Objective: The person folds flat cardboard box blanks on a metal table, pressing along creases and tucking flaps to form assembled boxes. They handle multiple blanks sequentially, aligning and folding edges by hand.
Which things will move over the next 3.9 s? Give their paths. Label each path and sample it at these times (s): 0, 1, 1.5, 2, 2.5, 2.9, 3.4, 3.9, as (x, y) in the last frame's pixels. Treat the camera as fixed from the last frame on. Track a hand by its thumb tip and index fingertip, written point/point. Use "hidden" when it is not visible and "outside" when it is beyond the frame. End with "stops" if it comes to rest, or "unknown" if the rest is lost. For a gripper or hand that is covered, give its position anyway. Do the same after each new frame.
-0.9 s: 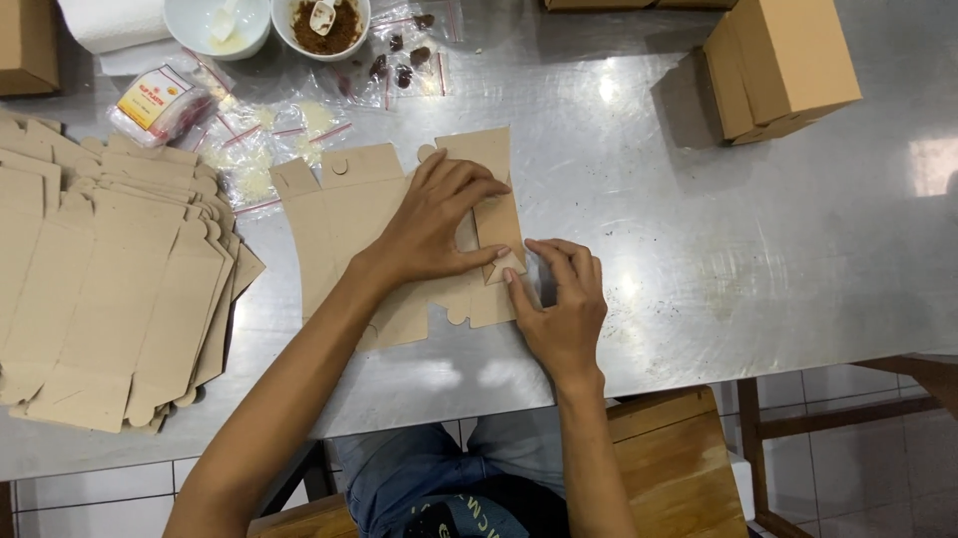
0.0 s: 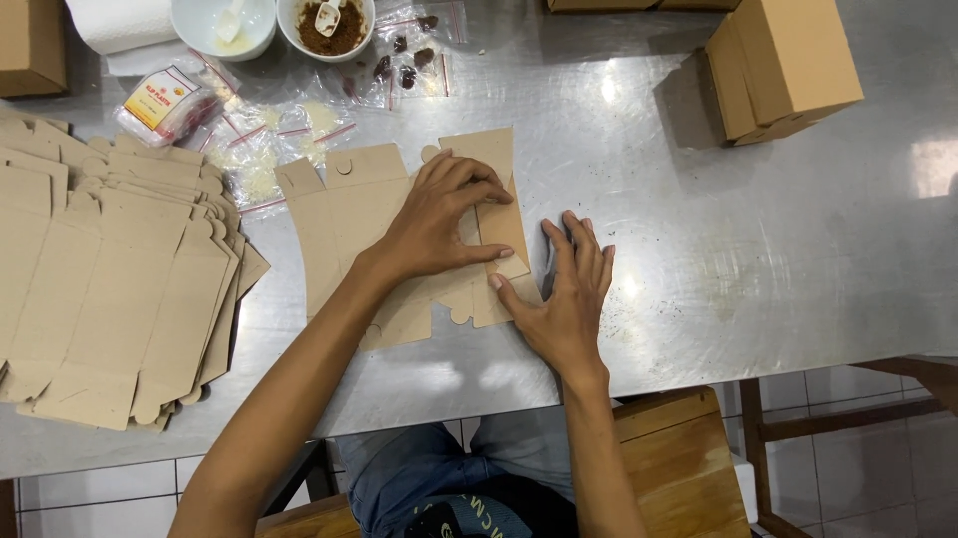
right hand: (491, 280)/(542, 224) (530, 274)/(544, 225) (494, 281)/(545, 225) (511, 279)/(546, 223) (530, 275)/(545, 225) (503, 273)/(547, 223) (506, 275)/(548, 224) (528, 272)/(549, 221)

